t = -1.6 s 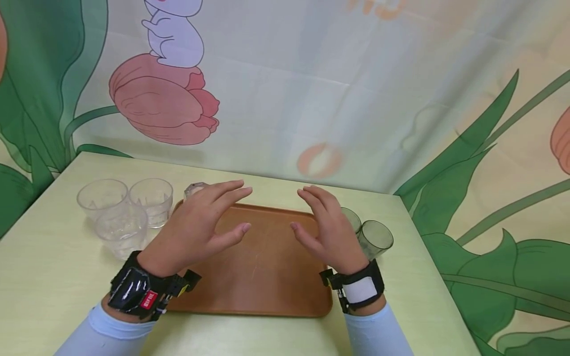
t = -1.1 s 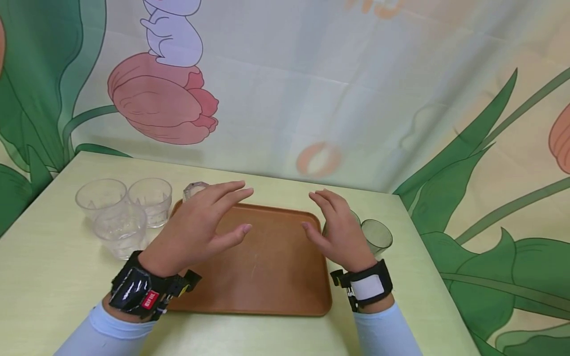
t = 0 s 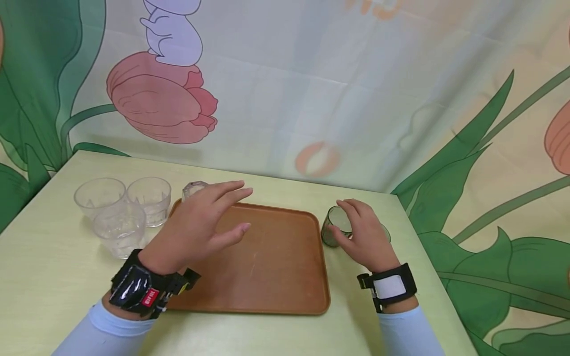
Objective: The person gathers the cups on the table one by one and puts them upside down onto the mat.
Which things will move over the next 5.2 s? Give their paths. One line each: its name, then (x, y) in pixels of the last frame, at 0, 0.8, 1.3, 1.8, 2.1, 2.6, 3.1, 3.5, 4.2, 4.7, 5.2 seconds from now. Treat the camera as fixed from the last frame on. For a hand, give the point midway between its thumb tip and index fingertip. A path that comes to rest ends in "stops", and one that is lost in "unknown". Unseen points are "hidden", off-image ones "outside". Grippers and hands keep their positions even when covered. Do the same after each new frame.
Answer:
smoky green glass tumbler: (379, 236) (379, 236) (379, 236) (364, 239) (364, 240) (364, 240) (364, 240) (369, 239) (375, 234) (376, 231) (368, 231)
right hand: (323, 211) (339, 217) (344, 219) (344, 220) (343, 221) (343, 221) (344, 223) (349, 221) (354, 216) (355, 213) (348, 213)

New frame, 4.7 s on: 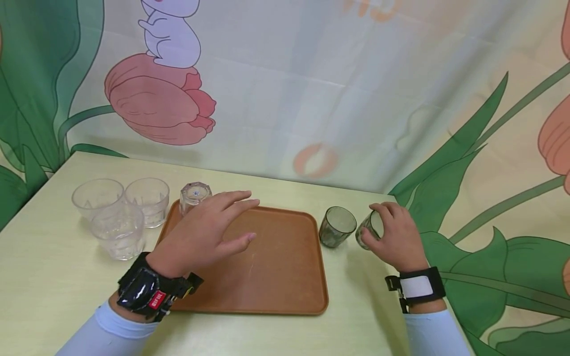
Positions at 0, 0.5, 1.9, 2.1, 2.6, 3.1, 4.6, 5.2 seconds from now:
smoky green glass tumbler: (371, 230) (363, 230) (331, 227) (326, 227) (314, 226) (304, 226) (279, 233) (276, 231)
left hand: (254, 215) (256, 217) (258, 218) (258, 218) (259, 219) (260, 221) (263, 224) (263, 226)
right hand: (352, 214) (345, 214) (315, 212) (312, 212) (303, 211) (294, 211) (272, 218) (269, 217)

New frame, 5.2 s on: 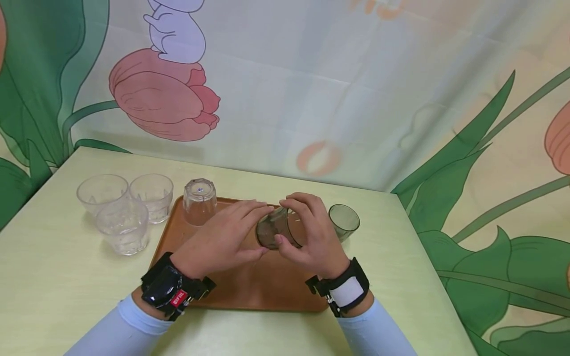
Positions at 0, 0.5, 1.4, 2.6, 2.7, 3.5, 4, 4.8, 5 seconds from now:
smoky green glass tumbler: (281, 228) (278, 228) (275, 228) (277, 228) (277, 228) (274, 226) (271, 223) stops
right hand: (274, 214) (274, 213) (270, 217) (279, 225) (279, 224) (280, 223) (300, 215) (307, 236) (307, 238)

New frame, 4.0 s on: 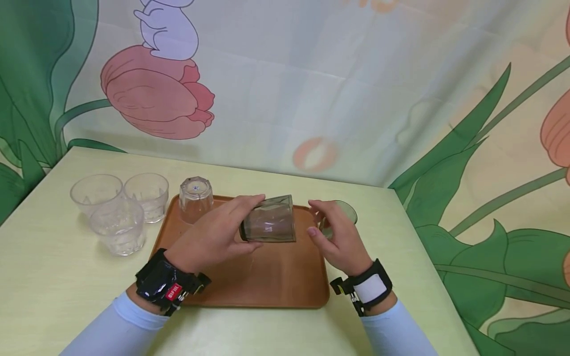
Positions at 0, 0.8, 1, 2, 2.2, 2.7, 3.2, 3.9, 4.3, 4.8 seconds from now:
smoky green glass tumbler: (268, 221) (267, 218) (267, 218) (261, 215) (260, 215) (253, 211) (250, 209) (246, 205) (244, 204) (242, 201)
left hand: (259, 217) (257, 215) (257, 216) (252, 213) (250, 213) (243, 208) (242, 207) (238, 205) (236, 203) (235, 201)
right hand: (297, 212) (305, 233) stops

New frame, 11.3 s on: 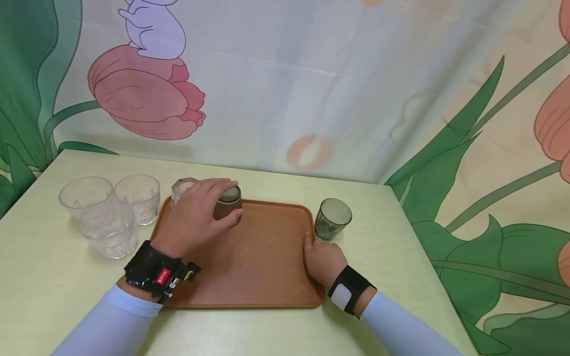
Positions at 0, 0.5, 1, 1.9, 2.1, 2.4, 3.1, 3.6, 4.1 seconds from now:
left hand: (238, 195) (246, 197) (248, 198) (249, 199) (250, 200) (253, 201) (255, 205) stops
right hand: (300, 235) (300, 235) (300, 235) (286, 206) (281, 203) (275, 203) (269, 206) (271, 204) (282, 202)

